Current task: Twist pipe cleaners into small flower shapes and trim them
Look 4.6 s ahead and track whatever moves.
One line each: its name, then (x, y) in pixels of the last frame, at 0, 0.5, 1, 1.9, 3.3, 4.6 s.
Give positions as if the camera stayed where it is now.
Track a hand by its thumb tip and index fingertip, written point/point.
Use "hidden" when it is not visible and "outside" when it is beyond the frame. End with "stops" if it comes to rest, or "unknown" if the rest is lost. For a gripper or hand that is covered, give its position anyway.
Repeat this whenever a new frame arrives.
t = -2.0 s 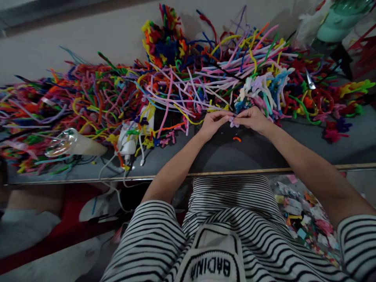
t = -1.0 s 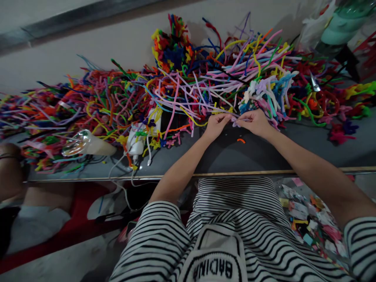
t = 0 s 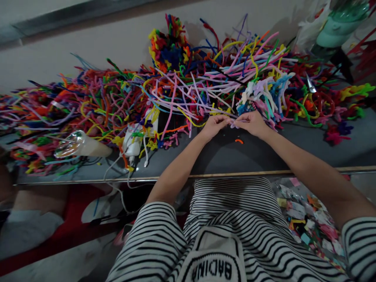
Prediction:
lilac pipe cleaner flower: (233, 124) (235, 123) (234, 124) (233, 123) (232, 117) (235, 115)
left hand: (231, 118)/(231, 121) (232, 119)/(232, 117) (232, 119)/(231, 120) (232, 116)/(230, 122) (231, 115)/(230, 115) (235, 121)/(238, 112)
right hand: (231, 124)/(234, 126) (231, 122)/(234, 125) (231, 124)/(232, 126) (231, 124)/(233, 124) (241, 113)/(236, 111) (233, 115)/(235, 121)

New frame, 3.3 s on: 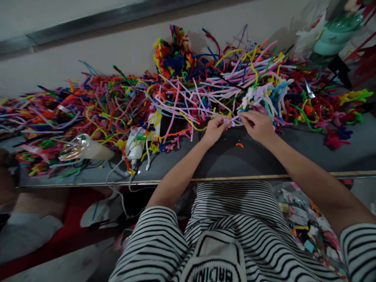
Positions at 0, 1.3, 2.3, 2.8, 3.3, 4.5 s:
left hand: (232, 120)/(231, 119) (235, 125)/(238, 116) (230, 129)/(235, 125) (231, 125)/(234, 120) (232, 120)/(232, 118) (235, 123)/(236, 120)
right hand: (241, 117)/(236, 115) (234, 120)/(236, 125) (233, 129)/(235, 132) (233, 128)/(234, 127) (233, 124)/(232, 127) (233, 128)/(231, 124)

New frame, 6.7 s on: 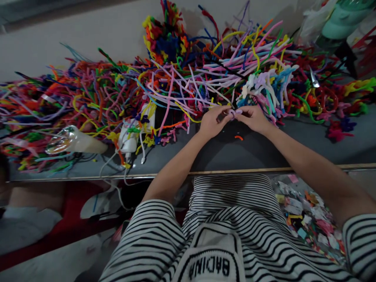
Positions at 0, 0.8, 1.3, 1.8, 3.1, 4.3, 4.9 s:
left hand: (231, 116)/(231, 109) (231, 112)/(229, 113) (233, 114)/(231, 113) (228, 116)/(233, 112) (230, 116)/(231, 115) (228, 115)/(231, 112) (226, 122)/(232, 119)
right hand: (232, 117)/(234, 120) (230, 115)/(231, 119) (230, 117)/(230, 116) (231, 114)/(235, 119) (232, 117)/(233, 115) (234, 115)/(234, 119) (230, 128)/(233, 127)

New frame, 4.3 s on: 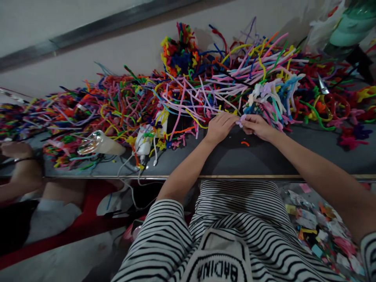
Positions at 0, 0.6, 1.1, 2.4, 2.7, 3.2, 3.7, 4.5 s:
right hand: (240, 122)/(241, 126) (236, 134)/(239, 133) (238, 122)/(241, 130) (235, 122)/(238, 125) (237, 118)/(240, 121) (236, 122)/(241, 127) stops

